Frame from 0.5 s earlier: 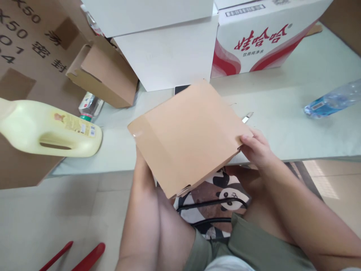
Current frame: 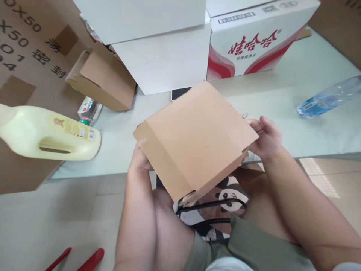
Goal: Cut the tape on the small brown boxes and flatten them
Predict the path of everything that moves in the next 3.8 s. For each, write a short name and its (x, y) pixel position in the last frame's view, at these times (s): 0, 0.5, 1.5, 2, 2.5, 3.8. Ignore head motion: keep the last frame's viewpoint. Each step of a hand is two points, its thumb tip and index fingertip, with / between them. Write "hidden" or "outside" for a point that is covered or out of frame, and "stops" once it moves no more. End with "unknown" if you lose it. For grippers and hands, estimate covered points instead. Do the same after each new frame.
small brown cardboard box: (195, 142) (208, 161) (181, 113) (234, 87) (308, 51) (308, 51)
small brown cardboard box: (103, 79) (103, 79) (103, 79) (103, 79) (103, 79) (104, 99)
right hand: (254, 116)/(234, 127) (229, 130)/(235, 135) (239, 124)/(231, 127) unknown

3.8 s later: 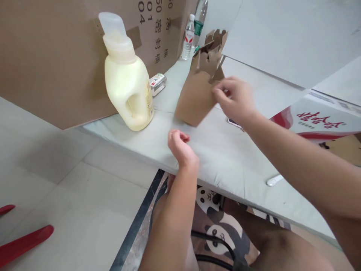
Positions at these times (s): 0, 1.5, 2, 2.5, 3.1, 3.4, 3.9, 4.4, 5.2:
small brown cardboard box: (199, 89) (234, 152) (270, 151) (250, 151) (238, 163) (254, 176) (268, 183) stops
white utility knife: (275, 180) (275, 180) (275, 180) (275, 180) (274, 174) (294, 164) (341, 185) (308, 185) (304, 178)
left hand: (178, 132)/(180, 136) (236, 130)/(230, 128) (246, 153)/(243, 175) (246, 141)/(234, 138) (238, 140)/(241, 133) (253, 148)/(254, 143) (270, 156)/(263, 145) (272, 157)/(263, 149) (271, 157)/(261, 149)
right hand: (215, 92)/(214, 98) (308, 185)/(300, 165) (331, 185)/(318, 164) (292, 175)/(280, 160) (277, 173)/(276, 168) (295, 173)/(295, 169) outside/(337, 167) (310, 176)/(309, 173) (310, 172)/(300, 167)

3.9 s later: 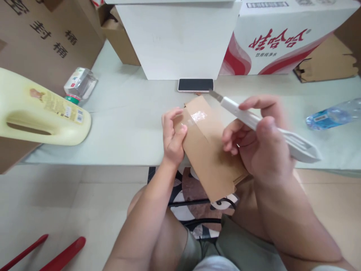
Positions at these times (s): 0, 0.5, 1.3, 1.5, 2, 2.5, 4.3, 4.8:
small brown cardboard box: (212, 149) (212, 152) (214, 151) (211, 150) (211, 149) (212, 147) (210, 113) (207, 113)
white utility knife: (265, 126) (244, 137) (241, 130) (233, 134) (270, 133) (233, 122) hidden hidden
left hand: (185, 125)/(185, 112) (188, 125)/(188, 117) (189, 125)/(187, 117) (190, 124)/(186, 117) (186, 125)/(182, 117) (182, 125)/(183, 120) (186, 123)/(187, 116) (188, 131)/(189, 124)
right hand: (262, 113)/(238, 111) (219, 133)/(222, 129) (224, 127)/(216, 124) (225, 130)/(219, 129) (263, 120)/(256, 119) (229, 133)/(232, 115) (233, 129)/(226, 116) unknown

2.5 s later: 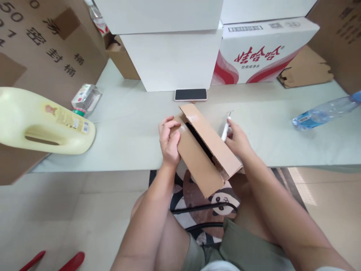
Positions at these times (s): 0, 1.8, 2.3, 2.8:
small brown cardboard box: (206, 149) (203, 120) (201, 120) (196, 118)

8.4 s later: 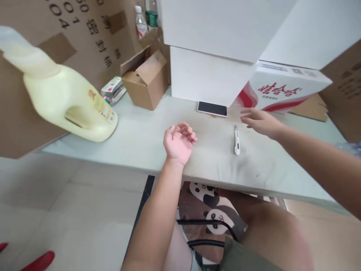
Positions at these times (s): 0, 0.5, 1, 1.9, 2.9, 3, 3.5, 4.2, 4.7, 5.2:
small brown cardboard box: (146, 79) (146, 79) (146, 79) (202, 127) (218, 131) (228, 133) (218, 139) (217, 156) stops
white utility knife: (237, 141) (237, 141) (237, 141) (237, 141) (237, 141) (237, 141) (237, 141) (239, 140) (274, 157) (263, 162)
left hand: (173, 124)/(184, 127) (169, 123)/(178, 126) (159, 123)/(168, 127) (134, 128)/(141, 124) (196, 126)/(199, 134) (200, 127)/(207, 140) (195, 122)/(188, 117) (200, 129)/(193, 122) stops
right hand: (240, 119)/(239, 115) (208, 116)/(211, 104) (193, 108)/(193, 98) (218, 127)/(217, 116) (257, 160)/(250, 135) (262, 156)/(262, 131) (242, 156)/(234, 140) (240, 149)/(237, 140) (278, 163)/(272, 161) (262, 169)/(263, 171)

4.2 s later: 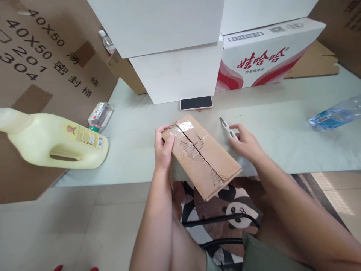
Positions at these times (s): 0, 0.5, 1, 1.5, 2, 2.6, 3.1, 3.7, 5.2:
small brown cardboard box: (201, 156) (202, 156) (202, 157) (202, 157) (202, 157) (199, 157) (187, 154) (209, 150) (221, 139)
white utility knife: (228, 129) (249, 148) (235, 158) (287, 144) (230, 130) (226, 132) (219, 130) (244, 124) (254, 122)
left hand: (173, 134)/(169, 128) (172, 134)/(169, 128) (172, 133)/(169, 128) (173, 134)/(169, 128) (173, 134)/(169, 128) (167, 133)/(164, 128) (152, 133)/(150, 131) (177, 134)/(181, 132) (192, 139)/(195, 142)
right hand: (231, 140)/(227, 130) (252, 155)/(247, 154) (236, 166)/(233, 170) (280, 146)/(274, 148) (225, 144)/(224, 137) (236, 152)/(222, 137) (226, 155)/(217, 139) (245, 142)/(242, 135) (242, 137)/(246, 130)

